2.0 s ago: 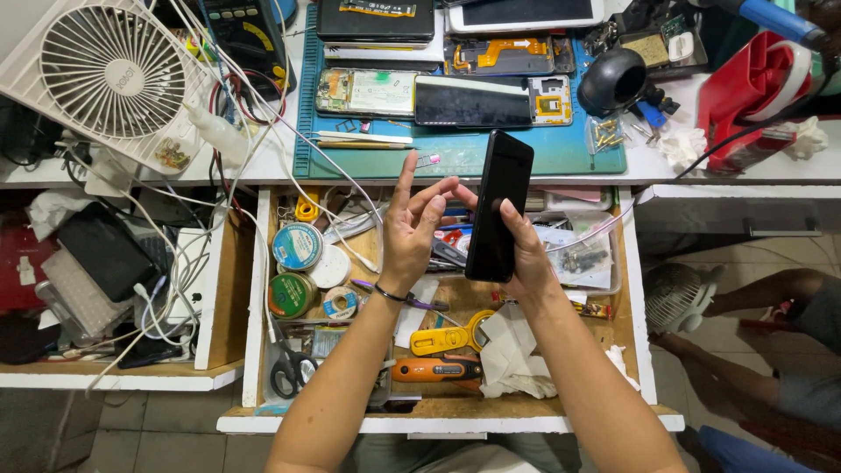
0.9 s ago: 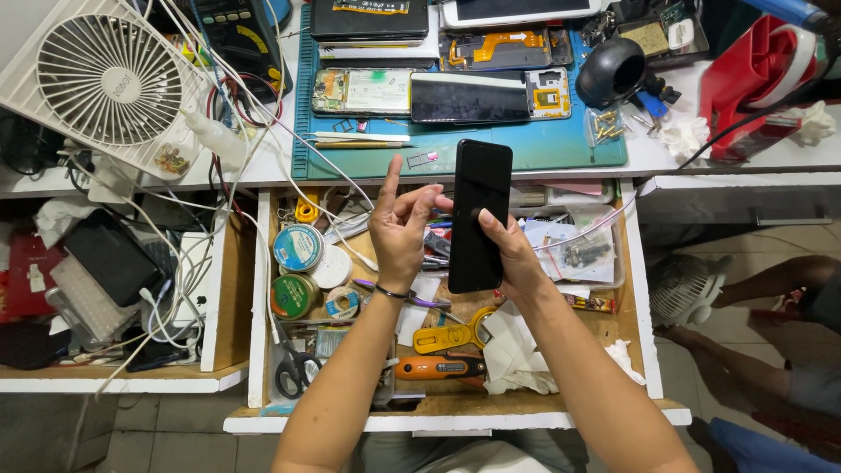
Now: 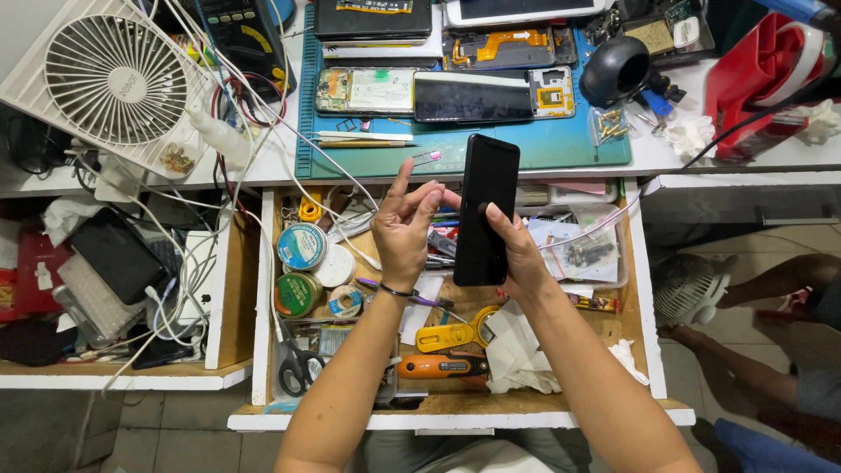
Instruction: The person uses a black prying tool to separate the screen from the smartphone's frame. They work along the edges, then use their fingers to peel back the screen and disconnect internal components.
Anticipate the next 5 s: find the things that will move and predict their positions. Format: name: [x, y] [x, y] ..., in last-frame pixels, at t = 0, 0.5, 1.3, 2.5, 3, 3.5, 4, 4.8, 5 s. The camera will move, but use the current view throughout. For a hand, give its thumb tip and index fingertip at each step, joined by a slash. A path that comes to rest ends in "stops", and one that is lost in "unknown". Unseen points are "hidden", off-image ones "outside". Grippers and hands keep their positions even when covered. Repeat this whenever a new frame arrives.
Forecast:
black smartphone: [486, 210] [490, 207] [485, 211] [486, 207] [481, 213] [502, 196] stops
left hand: [442, 195]/[409, 158] [447, 195]/[418, 151] [441, 194]/[409, 157] [435, 195]/[446, 193] [439, 202]/[443, 200] [452, 207]/[455, 207] [464, 218]/[469, 221] stops
right hand: [483, 204]/[472, 200] [491, 204]/[479, 204] [487, 205]/[473, 207] [485, 208]/[479, 213] [479, 214]/[475, 220] [498, 192]/[494, 201] stops

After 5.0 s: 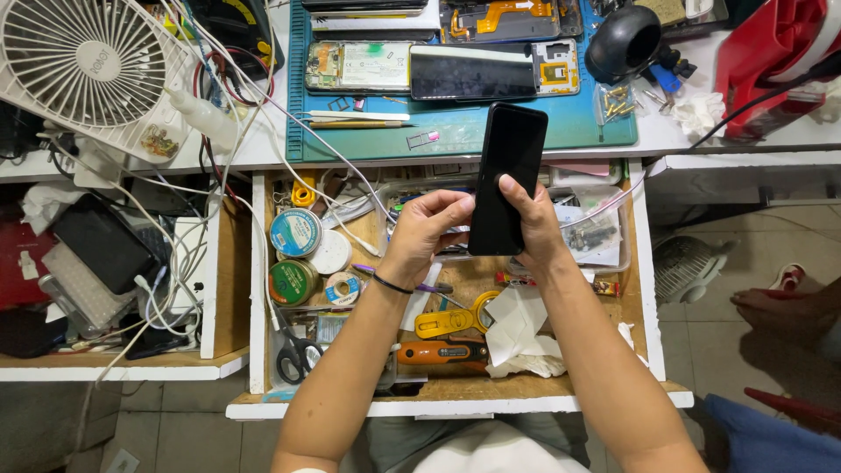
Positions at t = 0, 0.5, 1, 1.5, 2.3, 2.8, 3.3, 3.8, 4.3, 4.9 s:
left hand: [473, 202]/[473, 200] [473, 200]/[474, 198] [473, 201]/[477, 204] [449, 187]/[454, 192] [476, 205]/[476, 207] [478, 207]/[476, 209] [480, 207]/[475, 208] [479, 199]/[454, 180] [482, 203]/[487, 203] [448, 187]/[445, 186]
right hand: [498, 177]/[501, 182] [497, 174]/[499, 180] [500, 178]/[501, 184] [506, 169]/[505, 172] [510, 168]/[504, 193] [508, 172]/[503, 193] [506, 167]/[498, 186] [515, 166]/[508, 184] [514, 171]/[507, 194] [510, 172]/[564, 126]

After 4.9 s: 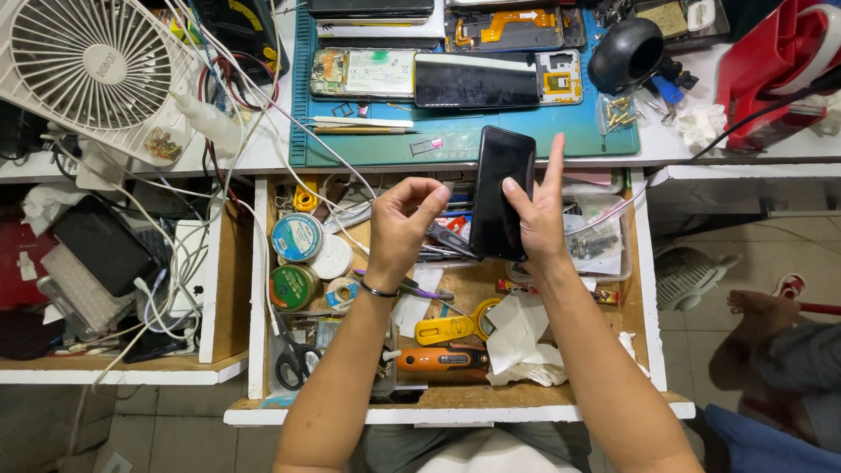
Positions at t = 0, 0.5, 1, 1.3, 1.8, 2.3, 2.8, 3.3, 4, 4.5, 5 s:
black smartphone: [503, 194] [481, 209] [479, 211] [482, 210] [471, 218] [466, 221] [470, 219] [510, 196] [505, 202] stops
left hand: [448, 191]/[445, 190] [470, 214]/[463, 215] [460, 206]/[458, 191] [469, 208]/[460, 184] [462, 196]/[453, 177] [452, 194]/[446, 180] [433, 185]/[436, 176] [477, 215]/[479, 216] [475, 228]/[479, 227] stops
right hand: [509, 177]/[562, 133] [468, 214]/[468, 203] [472, 198]/[466, 197] [484, 195]/[474, 187] [472, 205]/[466, 182] [464, 211]/[455, 183] [470, 205]/[471, 168] [508, 184]/[521, 140] [500, 193]/[518, 140] stops

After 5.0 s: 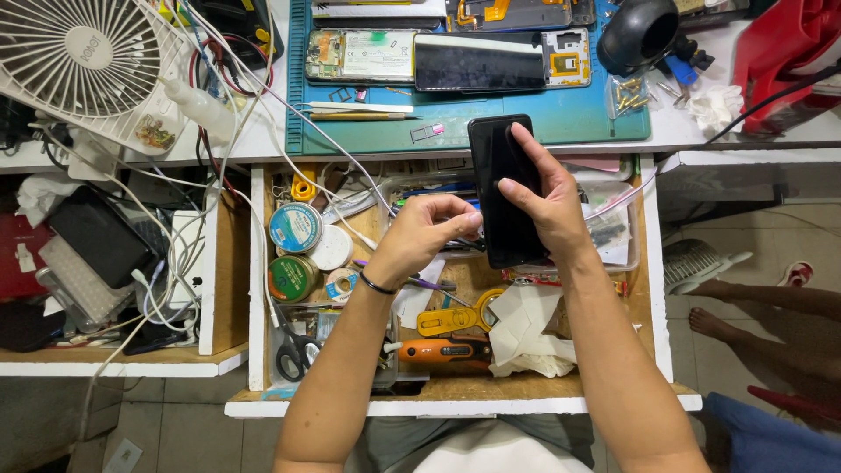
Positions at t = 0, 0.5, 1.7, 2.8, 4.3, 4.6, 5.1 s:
black smartphone: [507, 191] [507, 191] [530, 179] [522, 181] [537, 171] [543, 169] [545, 174]
left hand: [480, 220]/[480, 219] [481, 219]/[479, 219] [513, 253]/[533, 207] [519, 264]/[533, 209] [530, 274]/[507, 187] [486, 221]/[480, 168] [501, 219]/[504, 186]
right hand: [501, 184]/[518, 127] [495, 185]/[516, 128] [541, 167]/[546, 122] [532, 171]/[532, 124] [548, 162]/[564, 116] [549, 161]/[584, 116] [539, 165]/[592, 123]

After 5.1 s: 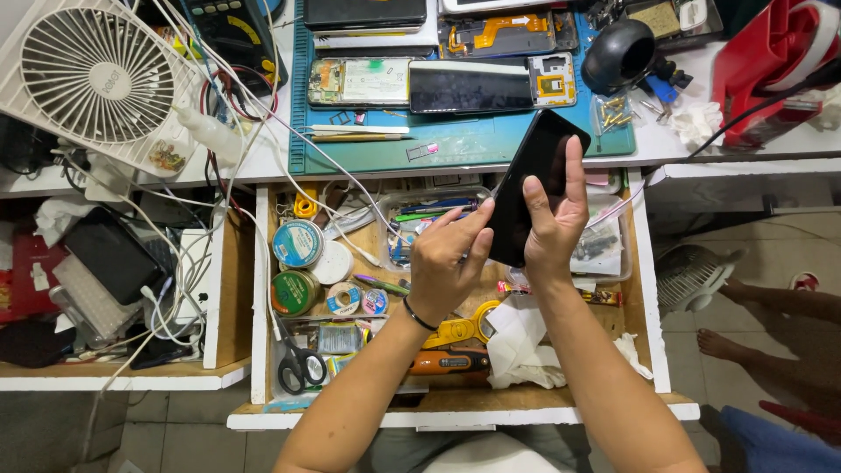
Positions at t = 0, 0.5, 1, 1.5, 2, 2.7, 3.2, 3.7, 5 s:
black smartphone: [536, 188] [527, 191] [549, 182] [535, 182] [424, 203] [495, 170] [450, 202] [451, 207] [487, 174]
left hand: [493, 232]/[495, 200] [494, 232]/[495, 189] [512, 253]/[517, 252] [528, 260]/[505, 263] [353, 169]/[366, 183] [517, 254]/[501, 193] [419, 190]/[390, 143] [398, 184]/[391, 157] [471, 229]/[438, 158]
right hand: [530, 180]/[579, 140] [523, 181]/[569, 140] [563, 168]/[594, 139] [563, 171]/[566, 134] [543, 177]/[451, 202] [508, 176]/[486, 185] [471, 205]/[457, 195] [468, 206]/[457, 189] [503, 177]/[497, 172]

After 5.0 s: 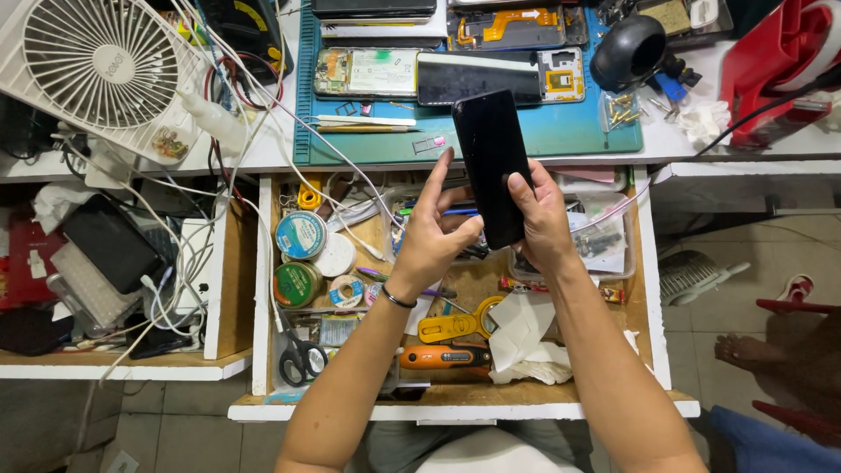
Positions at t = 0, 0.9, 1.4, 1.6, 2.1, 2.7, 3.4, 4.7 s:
black smartphone: [495, 168] [558, 149] [452, 203] [458, 204] [485, 200] [519, 184] [539, 161] [547, 164]
black prying tool: [440, 230] [440, 230] [440, 230] [440, 230] [440, 230] [466, 238] [395, 169] [439, 210]
left hand: [478, 223]/[446, 151] [503, 259]/[506, 207] [401, 178]/[400, 148] [406, 180]/[408, 151] [431, 193]/[432, 171] [466, 226]/[472, 212] [398, 168]/[394, 165] [463, 205]/[464, 190]
right hand: [512, 171]/[505, 166] [575, 158]/[556, 158] [473, 200]/[459, 190] [480, 201]/[468, 191] [499, 189]/[497, 194] [525, 170]/[514, 179] [535, 171]/[543, 160] [550, 163]/[553, 157]

